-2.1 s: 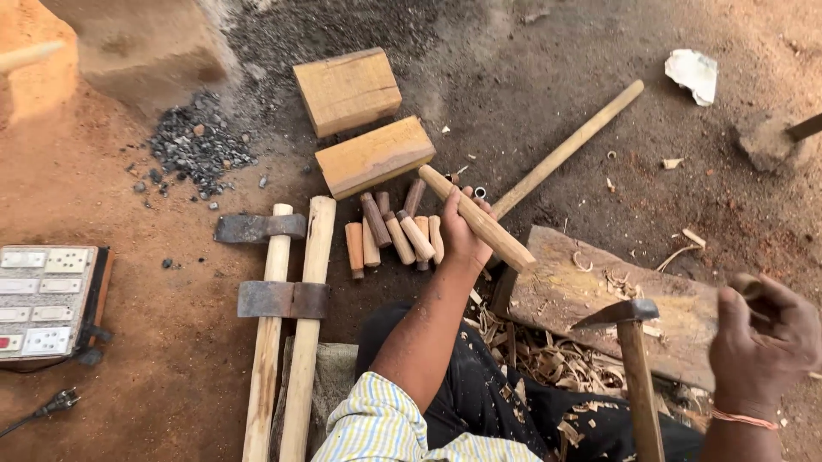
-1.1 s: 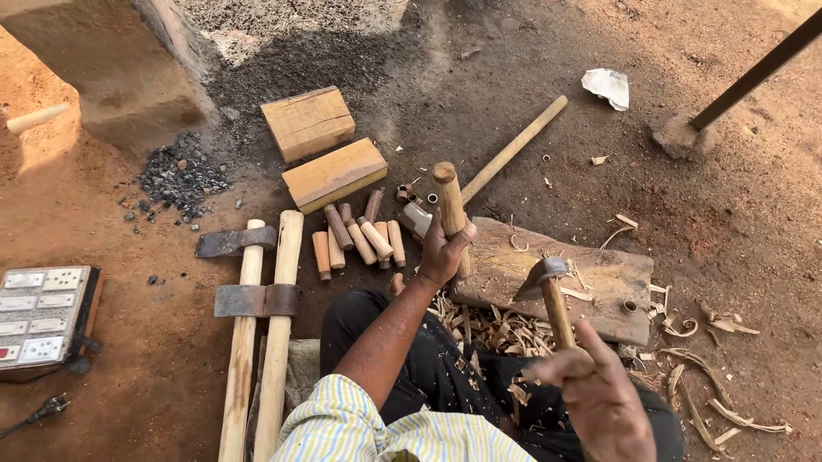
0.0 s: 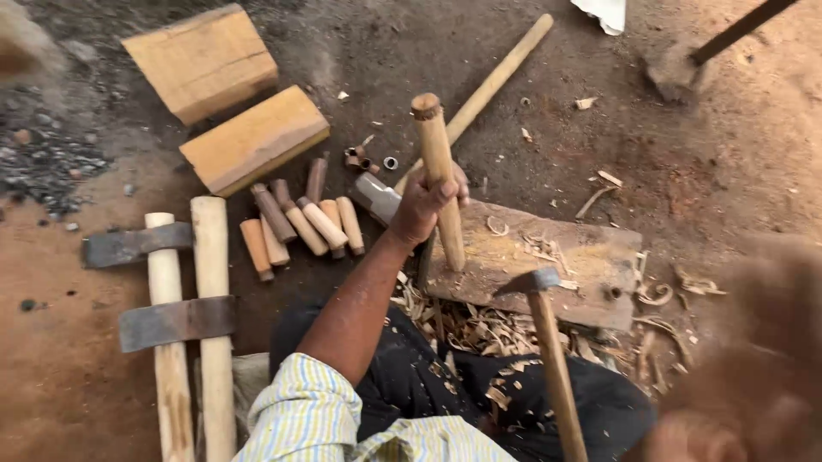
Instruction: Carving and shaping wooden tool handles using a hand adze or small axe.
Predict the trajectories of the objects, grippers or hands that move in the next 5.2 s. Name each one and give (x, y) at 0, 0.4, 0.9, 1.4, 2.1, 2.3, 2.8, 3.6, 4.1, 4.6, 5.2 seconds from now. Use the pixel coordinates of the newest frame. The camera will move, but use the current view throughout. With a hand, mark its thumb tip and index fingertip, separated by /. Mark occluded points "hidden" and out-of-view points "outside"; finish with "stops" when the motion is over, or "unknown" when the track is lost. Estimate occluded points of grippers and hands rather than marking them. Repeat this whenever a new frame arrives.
tapered wooden handle: (441, 184) (457, 207) (470, 218) (468, 213) (462, 212) (460, 218) (450, 216) (438, 194) (430, 199) (428, 199) (441, 219)
hand adze with wooden handle: (550, 340) (550, 340) (578, 346) (542, 330) (529, 328) (565, 335) (532, 334) (527, 341) (497, 324) (491, 321) (531, 343)
left hand: (452, 184)/(460, 188) (454, 186)/(476, 182) (481, 171)/(481, 191) (487, 170)/(488, 182) (477, 178)/(476, 188) (472, 179)/(472, 191) (460, 177)/(470, 180) (465, 181)/(457, 178) (452, 177)/(450, 171) (437, 168)/(445, 164) (454, 179)/(460, 184)
right hand: (629, 437)/(720, 396) (547, 351)/(589, 303) (537, 369)/(550, 299) (534, 355)/(550, 290) (528, 353)/(535, 289) (546, 353)/(563, 289) (521, 362)/(532, 297) (518, 367)/(521, 302) (482, 354)/(501, 287) (502, 358)/(550, 300) (523, 373)/(527, 310)

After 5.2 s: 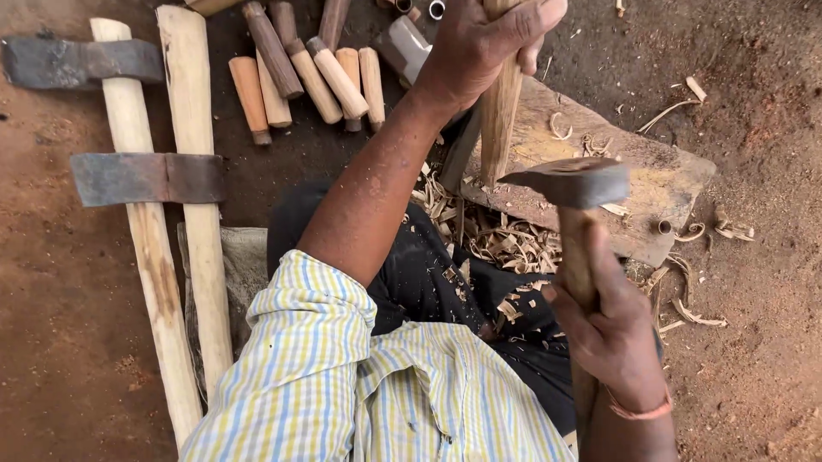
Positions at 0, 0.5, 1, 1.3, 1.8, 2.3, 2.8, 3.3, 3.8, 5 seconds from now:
hand adze with wooden handle: (581, 263) (611, 267) (617, 276) (590, 251) (600, 255) (611, 262) (624, 261) (610, 253) (610, 261) (597, 246)
right hand: (550, 288)/(594, 226) (570, 284)/(641, 219) (571, 288)/(639, 237) (560, 284)/(604, 212) (567, 283)/(623, 223) (575, 282)/(638, 217) (585, 281)/(654, 222) (577, 272)/(632, 208) (576, 275)/(633, 212) (568, 262)/(608, 198)

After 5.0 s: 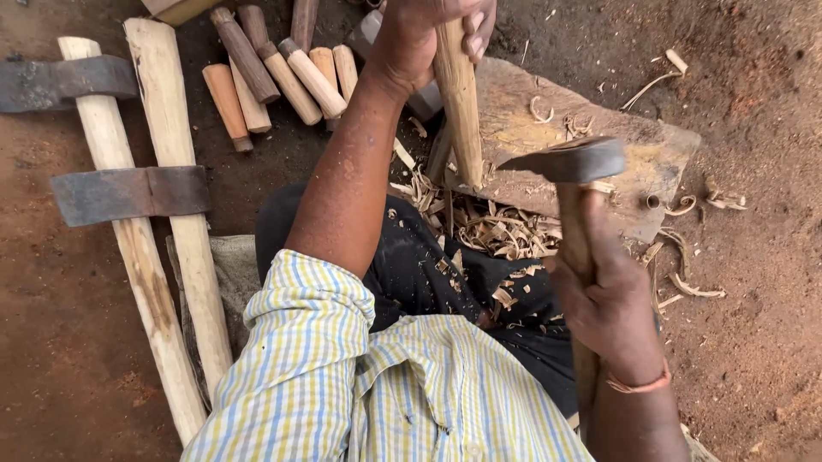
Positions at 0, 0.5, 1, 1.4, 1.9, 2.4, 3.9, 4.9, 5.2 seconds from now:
tapered wooden handle: (456, 80) (471, 77) (484, 75) (489, 75) (498, 28) hidden (589, 108) (601, 95) (584, 84)
hand adze with wooden handle: (578, 241) (573, 247) (551, 242) (552, 242) (582, 241) (576, 215) (740, 306) outside (775, 289)
right hand: (552, 259)/(585, 194) (545, 263)/(587, 197) (549, 260)/(572, 200) (541, 260)/(567, 197) (570, 265)/(590, 204) (560, 241)/(589, 174) (677, 314)/outside (760, 377)/outside (692, 293)/outside

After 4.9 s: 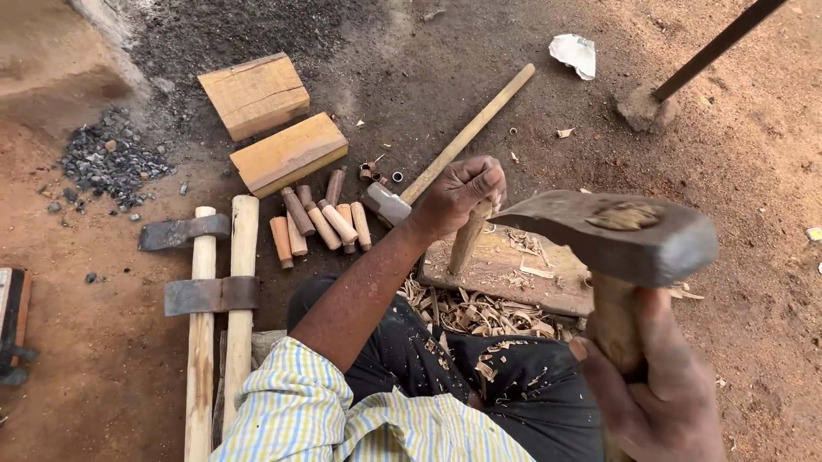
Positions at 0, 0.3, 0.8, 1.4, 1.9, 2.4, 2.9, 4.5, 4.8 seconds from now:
hand adze with wooden handle: (622, 334) (574, 294) (572, 295) (633, 339) (607, 324) (561, 300) (569, 301) hidden (568, 292)
left hand: (497, 173)/(494, 197) (498, 171)/(497, 194) (497, 173)/(490, 195) (499, 170)/(492, 192) (501, 171)/(496, 194) (499, 177)/(499, 196) (500, 173)/(504, 197) (519, 161)/(518, 181) (515, 161)/(515, 182)
right hand: (576, 344)/(631, 264) (550, 314)/(594, 243) (554, 322)/(596, 246) (587, 333)/(659, 257) (569, 330)/(629, 258) (535, 316)/(578, 261) (546, 316)/(580, 266) unknown

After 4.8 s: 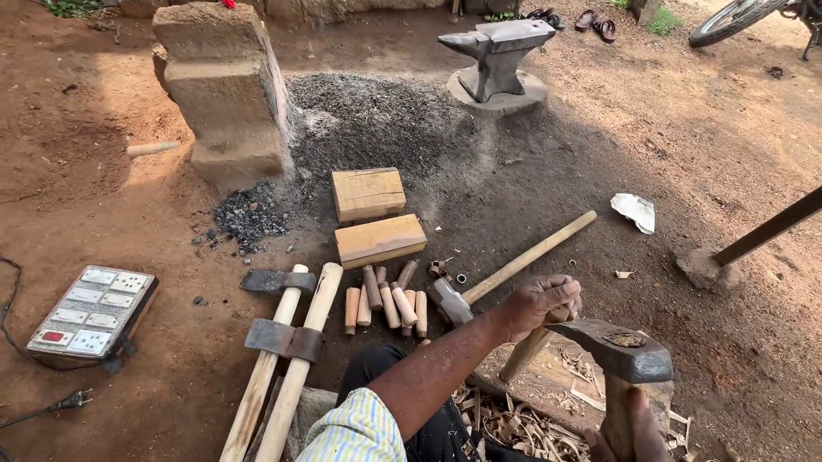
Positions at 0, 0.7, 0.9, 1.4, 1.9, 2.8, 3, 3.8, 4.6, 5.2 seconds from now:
hand adze with wooden handle: (622, 413) (622, 417) (611, 421) (612, 422) (615, 416) (633, 409) (676, 459) (684, 444) (620, 397) (632, 389)
left hand: (573, 286)/(572, 305) (574, 285)/(573, 304) (563, 287)/(564, 304) (565, 293)/(560, 311) (568, 288)/(563, 309) (564, 280)/(556, 303) (563, 280)/(557, 302) (565, 280)/(564, 298) (568, 278)/(558, 295) (572, 272)/(569, 289)
right hand: outside/(631, 437) (588, 428)/(633, 393) (588, 437)/(626, 388) (585, 432)/(627, 386) (586, 428)/(629, 378) (606, 429)/(657, 360) (629, 451)/(704, 389) outside/(716, 405) (597, 413)/(639, 362) (602, 408)/(653, 353)

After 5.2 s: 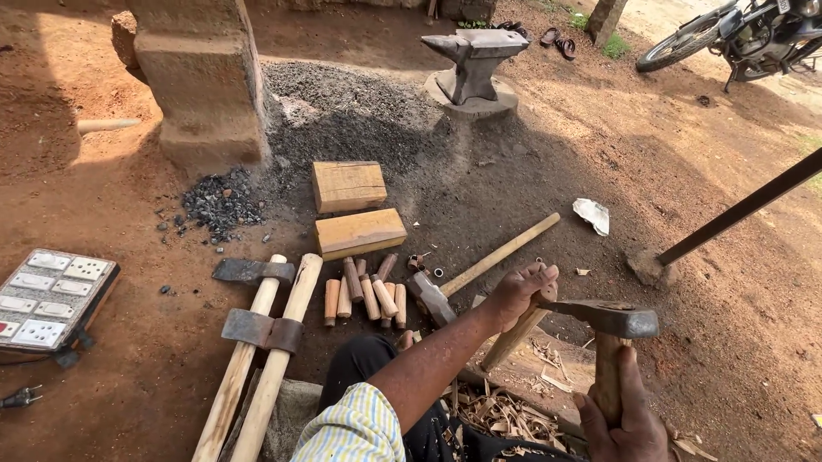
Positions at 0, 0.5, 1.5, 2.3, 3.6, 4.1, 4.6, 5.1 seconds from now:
hand adze with wooden handle: (610, 379) (615, 387) (616, 374) (616, 382) (644, 413) (624, 391) (619, 384) (612, 392)
left hand: (554, 270)/(549, 286) (556, 278)/(551, 289) (542, 271)/(542, 286) (544, 277)/(546, 291) (552, 286)/(551, 303) (551, 283)/(548, 303) (539, 276)/(534, 296) (541, 279)/(539, 298)
right hand: (582, 397)/(629, 345) (584, 406)/(638, 354) (588, 394)/(636, 329) (597, 404)/(640, 338) (615, 424)/(669, 358) (598, 412)/(641, 341) (591, 399)/(643, 339) (586, 409)/(632, 345)

